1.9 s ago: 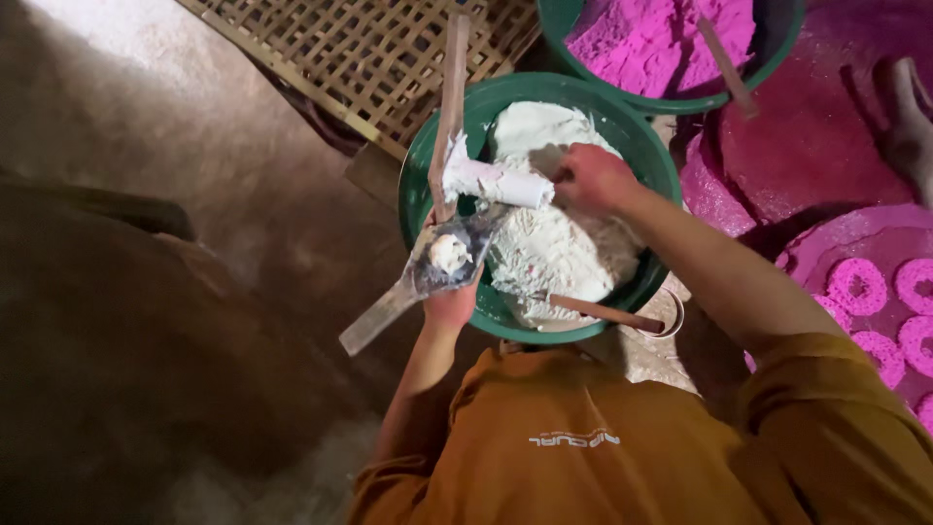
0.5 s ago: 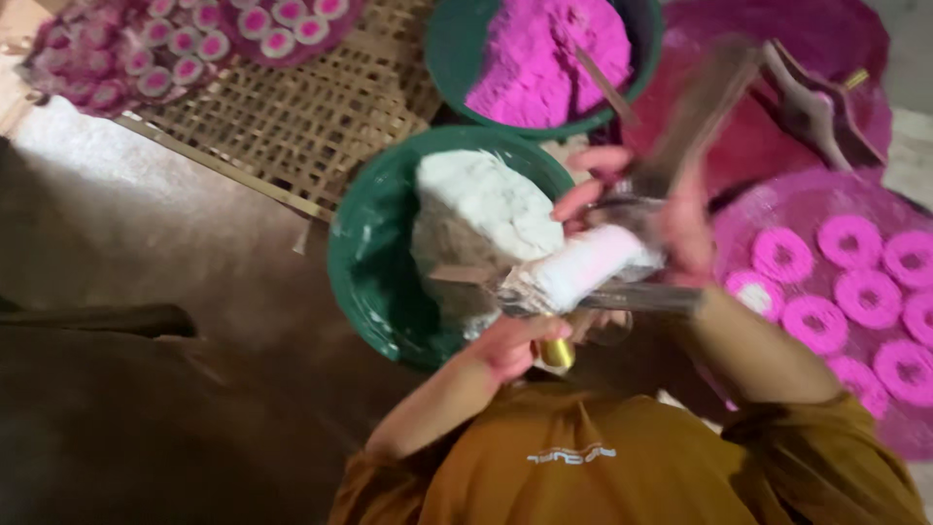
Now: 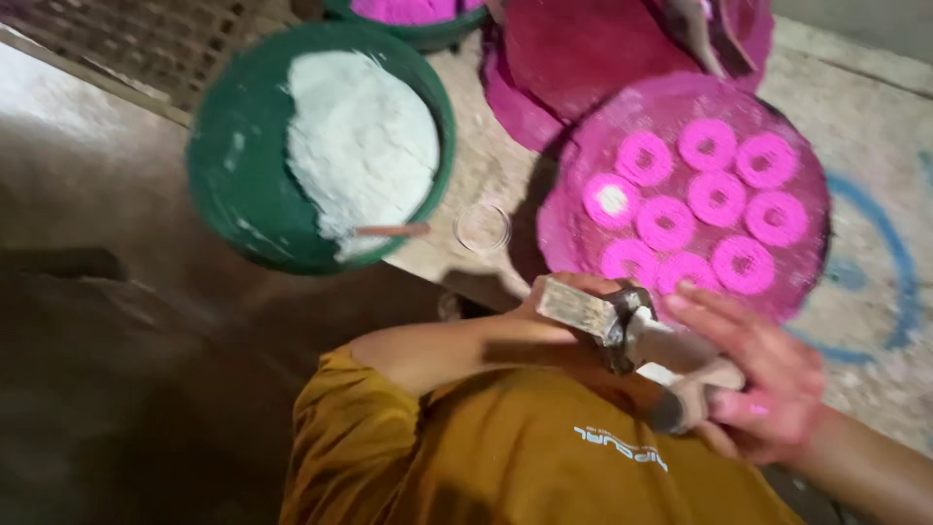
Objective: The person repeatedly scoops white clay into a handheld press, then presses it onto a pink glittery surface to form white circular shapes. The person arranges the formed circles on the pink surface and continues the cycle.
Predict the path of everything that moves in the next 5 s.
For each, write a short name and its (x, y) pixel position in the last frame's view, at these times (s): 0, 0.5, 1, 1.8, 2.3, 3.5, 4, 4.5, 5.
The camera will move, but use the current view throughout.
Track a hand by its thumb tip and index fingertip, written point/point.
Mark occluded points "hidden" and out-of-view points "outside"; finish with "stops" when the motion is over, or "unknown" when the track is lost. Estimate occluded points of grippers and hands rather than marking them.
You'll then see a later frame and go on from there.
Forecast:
wooden dough press with brass nozzle: (649, 343) (665, 300) (859, 252) (671, 165) (651, 152) (681, 201) (749, 239) (748, 215) (703, 170)
pink mesh sheet with pink dough rings: (688, 204) (688, 204) (660, 178) (684, 191) stops
round tray covered with pink mesh: (688, 210) (688, 210) (657, 183) (684, 196) stops
left hand: (616, 337)/(642, 298) (617, 344)/(643, 275) (536, 241)/(533, 222) (566, 61)/(600, 50) (538, 54)/(565, 57) (600, 92)/(625, 99) (672, 126)/(690, 141) (688, 87)/(707, 100) (629, 54)/(645, 76)
right hand: (688, 363)/(688, 325) (716, 411)/(671, 350) (806, 343)/(792, 283) (733, 187)/(687, 226) (687, 178)/(685, 228) (728, 234)/(712, 271) (785, 278)/(763, 304) (787, 248)/(751, 285) (742, 195)/(729, 232)

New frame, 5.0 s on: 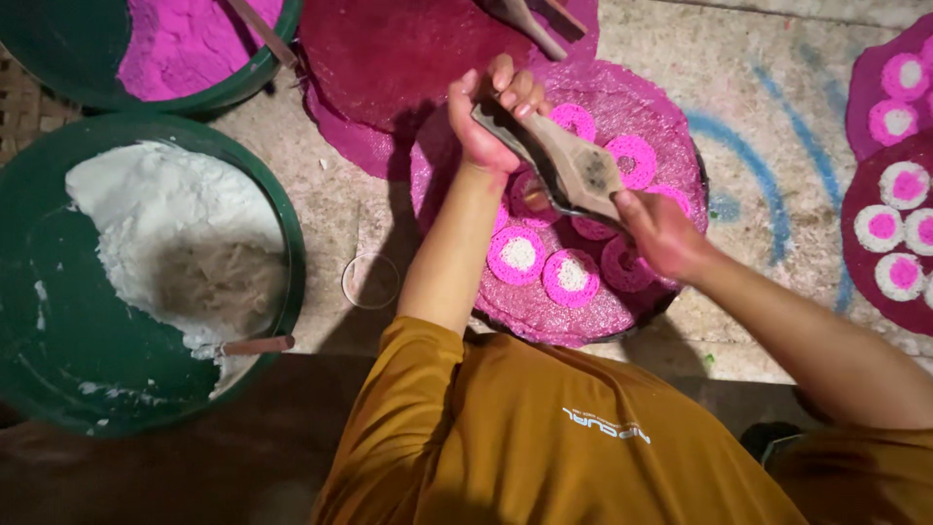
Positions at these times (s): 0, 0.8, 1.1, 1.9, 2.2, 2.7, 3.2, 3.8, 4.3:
wooden dough press with brass nozzle: (580, 175) (656, 175) (654, 180) (702, 204) (706, 204) (737, 176) (729, 174) (785, 153) (634, 408)
left hand: (474, 75)/(497, 94) (567, 72)/(583, 95) (564, 75)/(582, 100) (618, 103)/(631, 125) (625, 99)/(639, 124) (672, 61)/(676, 84) (655, 70)/(665, 97) (667, 187)/(659, 125) (674, 416)/(696, 396)
right hand: (623, 190)/(624, 223) (705, 198)/(709, 243) (697, 201)/(700, 245) (742, 232)/(735, 258) (749, 233)/(739, 252) (786, 205)/(774, 242) (766, 205)/(758, 226) (810, 199)/(783, 225) (725, 454)/(733, 363)

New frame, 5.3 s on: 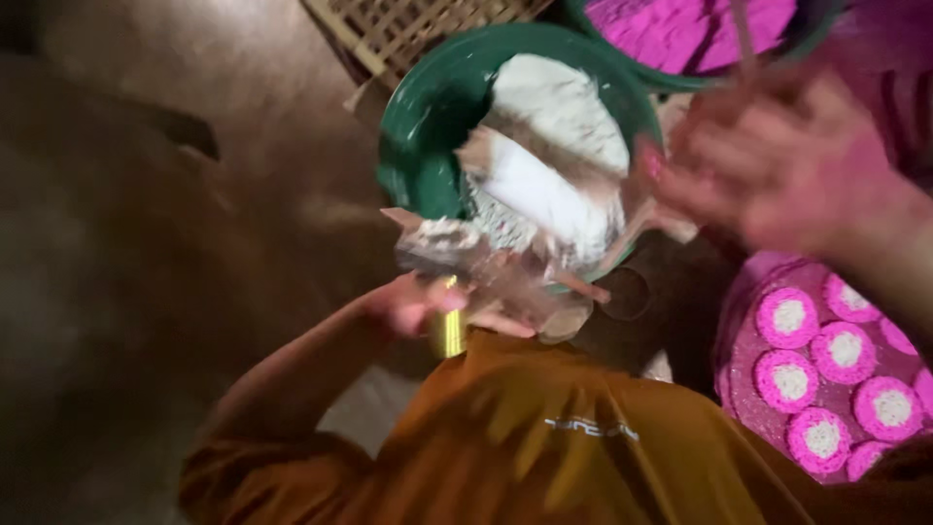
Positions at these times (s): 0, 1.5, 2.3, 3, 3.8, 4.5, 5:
wooden dough press with brass nozzle: (459, 255) (394, 174) (556, 240) (499, 183) (527, 137) (810, 361) outside
wooden spatula for white dough: (580, 286) (572, 263) (582, 235) (592, 207) (585, 220) (526, 192) (526, 192)
left hand: (457, 308)/(497, 279) (429, 179)/(399, 155) (581, 258)/(581, 206) (529, 199)/(502, 142) (545, 145)/(496, 78) (717, 387)/(746, 354) outside
right hand: (700, 160)/(651, 155) (649, 270)/(578, 253) (637, 271)/(611, 242) (727, 251)/(705, 227) (608, 241)/(603, 199) outside outside

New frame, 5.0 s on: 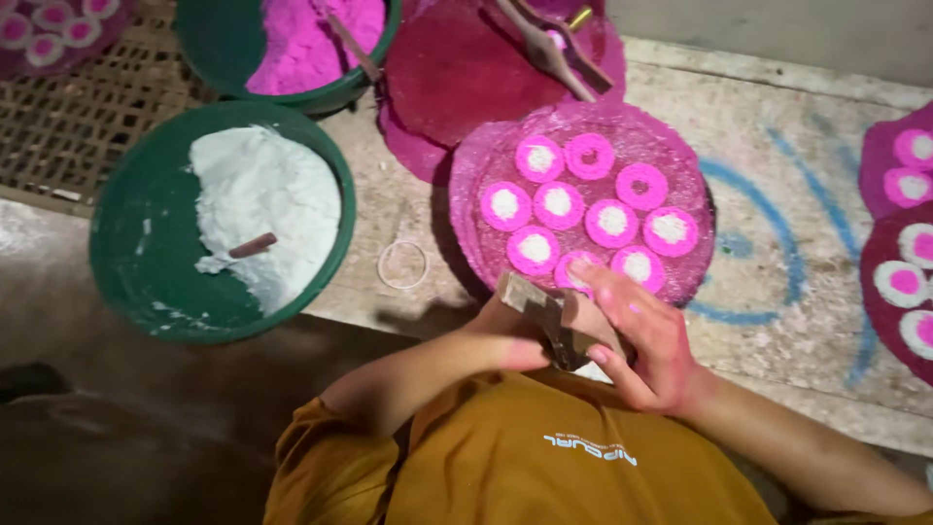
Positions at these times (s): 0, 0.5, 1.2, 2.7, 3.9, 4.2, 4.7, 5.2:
wooden dough press with brass nozzle: (569, 328) (731, 248) (769, 231) (697, 220) (793, 206) (745, 236) (776, 238) (776, 238)
pink mesh sheet with pink dough rings: (583, 211) (593, 203) (573, 191) (578, 170) (578, 170) (584, 181) (600, 195) (615, 198)
round tray covered with pink mesh: (583, 217) (593, 209) (568, 198) (588, 167) stops
left hand: (576, 367)/(604, 324) (519, 245)/(450, 211) (503, 93)/(501, 64) (597, 78)/(620, 89) (441, 151)/(448, 141) (459, 191)/(457, 171) (490, 184)/(482, 155) (527, 141)/(523, 115)
right hand: (592, 345)/(604, 278) (700, 342)/(680, 273) (727, 298)/(717, 263) (756, 234)/(717, 286) (760, 245)/(789, 251) (716, 273)/(763, 278) (697, 239)/(708, 233) (704, 238)/(715, 243)

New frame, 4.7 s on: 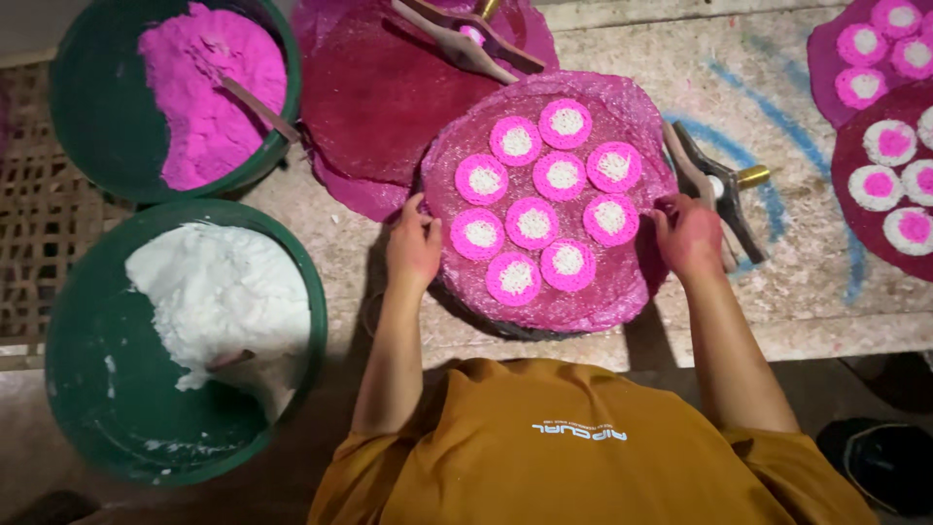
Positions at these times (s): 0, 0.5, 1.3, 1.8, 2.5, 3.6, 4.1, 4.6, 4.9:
wooden dough press with brass nozzle: (714, 187) (714, 187) (714, 187) (714, 187) (714, 187) (765, 175) (807, 143) (564, 200) (549, 201)
pink mesh sheet with pink dough rings: (548, 201) (565, 196) (573, 187) (726, 199) outside (870, 262) stops
white ring mold: (373, 314) (373, 314) (373, 314) hidden hidden (435, 304) (459, 267) (504, 245) (504, 245)
left hand: (437, 221)/(421, 195) (461, 167)/(449, 142) (500, 113)/(494, 110) (675, 77)/(671, 76) (930, 141)/(927, 131) (422, 307)/(404, 304) (437, 270)/(430, 267) (418, 194)/(468, 150) (398, 186)/(437, 183)
right hand: (654, 214)/(663, 204) (660, 208)/(673, 209) (676, 178)/(682, 173) (900, 174)/(901, 174) outside (766, 231)/(803, 215) (759, 212)/(764, 192) (631, 208)/(619, 256) (588, 190)/(619, 234)

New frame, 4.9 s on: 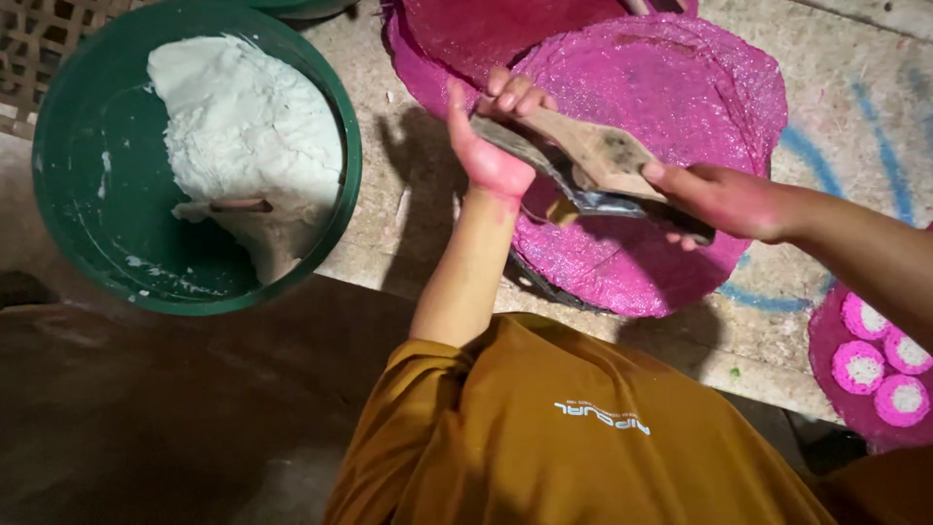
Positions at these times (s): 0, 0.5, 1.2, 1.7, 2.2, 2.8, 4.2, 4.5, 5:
wooden dough press with brass nozzle: (601, 168) (581, 167) (589, 174) (802, 211) (744, 236) (636, 445) (81, 298) (77, 279) (192, 255)
wooden spatula for white dough: (241, 206) (241, 206) (241, 206) (241, 206) (241, 206) (241, 206) (196, 243) (241, 251) (244, 214)
white ring mold: (536, 201) (536, 201) (536, 201) (546, 198) (548, 115) stops
left hand: (447, 83)/(491, 97) (446, 103)/(477, 120) (456, 94)/(491, 117) (560, 235)/(539, 151) (680, 282)/(727, 158) (579, 438)/(606, 404) (58, 283)/outside (61, 273)/outside (197, 250)/(99, 210)
right hand: (654, 171)/(661, 233) (619, 177)/(643, 219) (640, 185)/(649, 220) (847, 275)/(748, 276) (767, 329)/(769, 304) outside/(721, 472) (200, 227)/(219, 220) (294, 239)/(241, 244) (294, 207)/(262, 202)

